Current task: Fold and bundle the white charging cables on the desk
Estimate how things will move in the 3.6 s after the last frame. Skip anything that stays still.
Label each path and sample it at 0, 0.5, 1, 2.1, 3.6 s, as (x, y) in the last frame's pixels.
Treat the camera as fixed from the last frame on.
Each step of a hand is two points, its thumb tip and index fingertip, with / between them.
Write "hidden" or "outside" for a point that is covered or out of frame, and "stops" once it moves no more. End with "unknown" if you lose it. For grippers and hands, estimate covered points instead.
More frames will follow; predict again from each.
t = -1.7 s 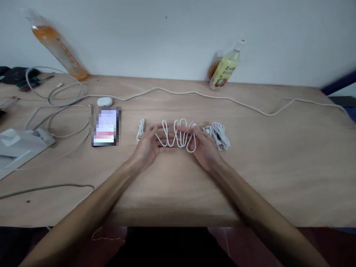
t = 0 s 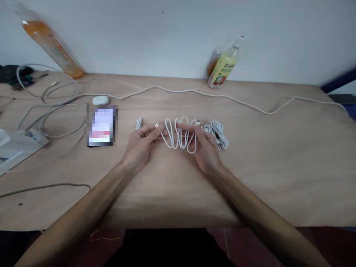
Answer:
white USB charging cable: (180, 134) (180, 135) (178, 137) (180, 143) (181, 147)
left hand: (167, 126)/(164, 131) (161, 124)/(160, 132) (167, 124)/(171, 129) (178, 136)/(184, 136) (178, 136)/(189, 135)
right hand: (195, 122)/(178, 126) (193, 123)/(178, 127) (189, 125)/(173, 132) (185, 131)/(171, 136) (181, 137)/(174, 158)

